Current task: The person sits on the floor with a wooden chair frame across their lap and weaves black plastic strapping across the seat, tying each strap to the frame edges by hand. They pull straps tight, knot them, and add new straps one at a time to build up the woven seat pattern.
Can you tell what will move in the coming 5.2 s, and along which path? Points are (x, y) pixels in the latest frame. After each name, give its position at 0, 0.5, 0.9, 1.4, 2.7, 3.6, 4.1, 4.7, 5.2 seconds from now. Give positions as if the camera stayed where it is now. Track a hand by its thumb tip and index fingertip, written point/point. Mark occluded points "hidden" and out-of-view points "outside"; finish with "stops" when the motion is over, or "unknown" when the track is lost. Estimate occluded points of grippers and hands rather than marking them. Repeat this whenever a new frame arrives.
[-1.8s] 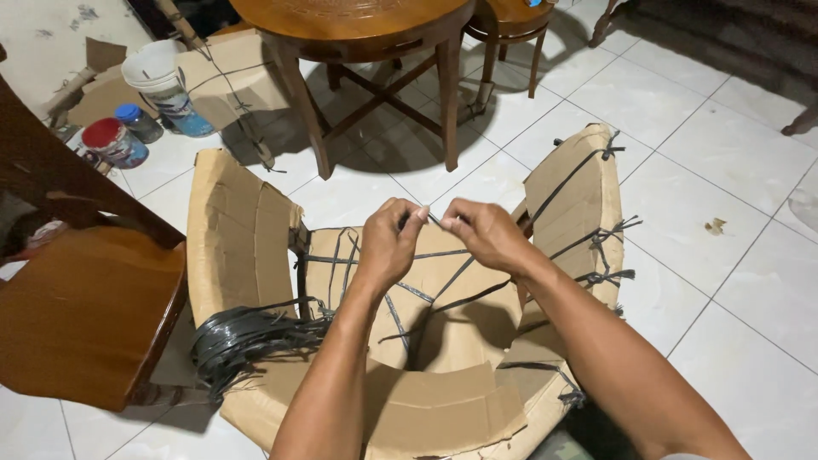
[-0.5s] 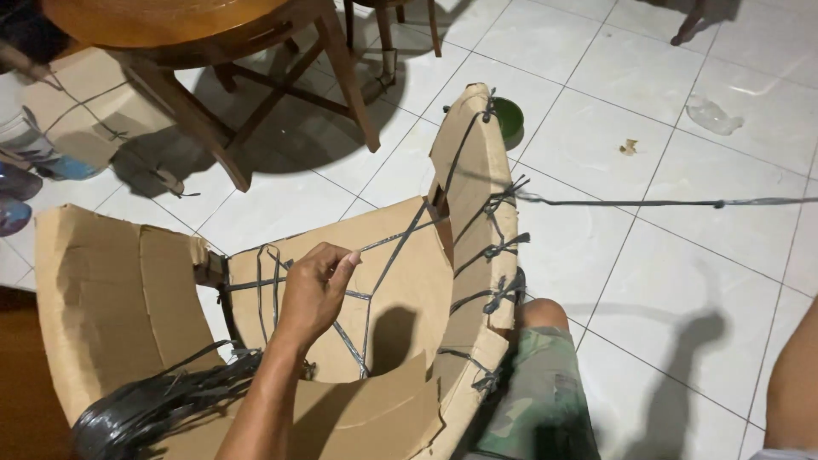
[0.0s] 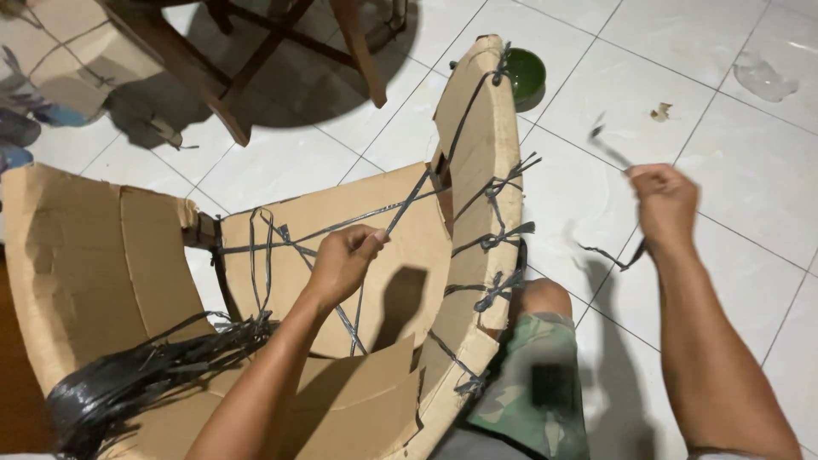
black plastic strap: (635, 253) (428, 210) (416, 203) (533, 175) (507, 131) (528, 130) (480, 143) (473, 139) (450, 149)
left hand: (383, 236)/(387, 247) (437, 219)/(438, 227) (425, 203)/(438, 205) (454, 138)/(458, 150) (500, 116)/(496, 158) (507, 142)/(501, 174) (492, 146)/(473, 183) (460, 115)/(463, 137) (433, 119)/(446, 149)
right hand: (635, 178)/(633, 171) (498, 223)/(493, 209) (508, 223)/(502, 214) (563, 156)/(569, 181) (494, 164)/(502, 110) (573, 93)/(570, 103) (503, 155)/(492, 142) (494, 147)/(499, 148) (464, 154)/(468, 151)

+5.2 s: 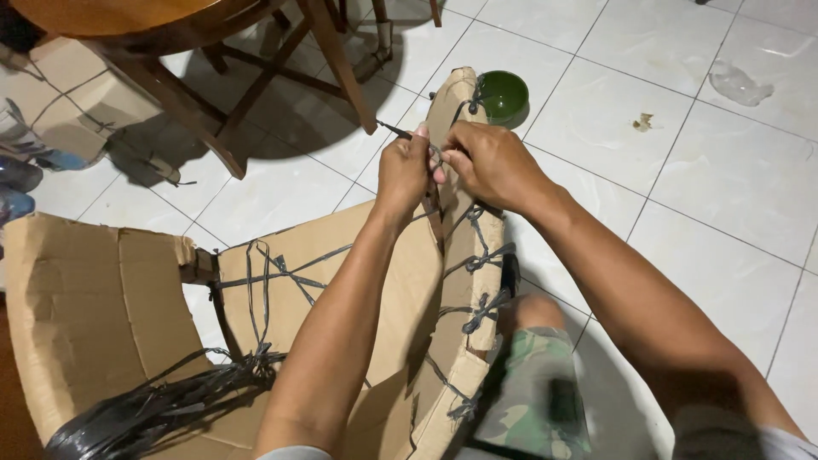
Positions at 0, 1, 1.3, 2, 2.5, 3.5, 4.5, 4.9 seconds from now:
black plastic strap: (436, 155) (472, 156) (486, 158) (490, 141) (481, 150) (477, 155) (483, 154) (483, 146)
left hand: (418, 128)/(432, 155) (444, 169)/(442, 178) (460, 152)/(470, 151) (492, 155)/(493, 151) (480, 144)/(479, 145) (467, 153)/(459, 127) (479, 146)/(483, 146) (465, 154)/(462, 141)
right hand: (448, 158)/(452, 155) (499, 138)/(505, 146) (508, 160)/(511, 172) (497, 132)/(501, 124) (495, 154)/(493, 157) (495, 169)/(490, 164) (484, 155)/(476, 151) (504, 145)/(510, 142)

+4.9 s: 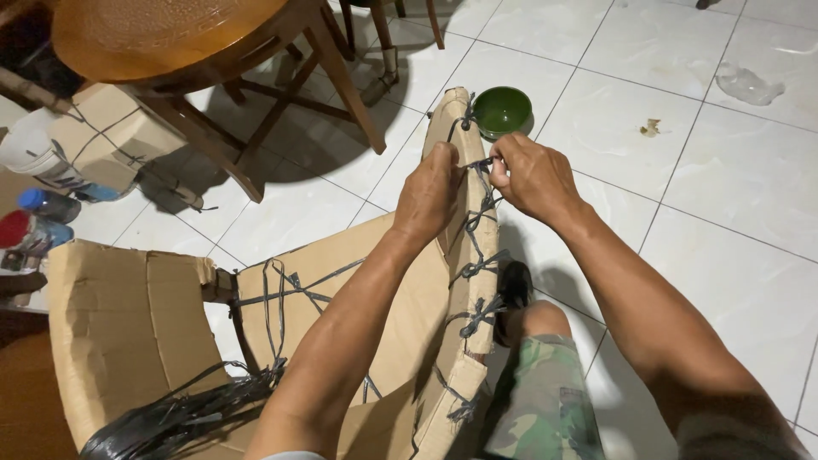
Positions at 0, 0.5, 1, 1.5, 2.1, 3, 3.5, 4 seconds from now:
black plastic strap: (477, 164) (481, 157) (416, 210) stops
black plastic strap: hidden hidden hidden (210, 361) (180, 333) (217, 269) (244, 285) (312, 274)
left hand: (458, 173)/(454, 161) (423, 207)/(409, 190) (422, 334)/(424, 309) (428, 331)/(428, 322) (441, 324)/(437, 313) (129, 308)/(160, 296) (311, 289)/(331, 302) (322, 286)/(329, 312)
right hand: (496, 163)/(502, 159) (509, 163)/(504, 153) (368, 189)/(348, 183) (244, 329)/(238, 324) (225, 277)/(227, 279) (338, 188)/(361, 209) (274, 291)/(294, 295) unknown

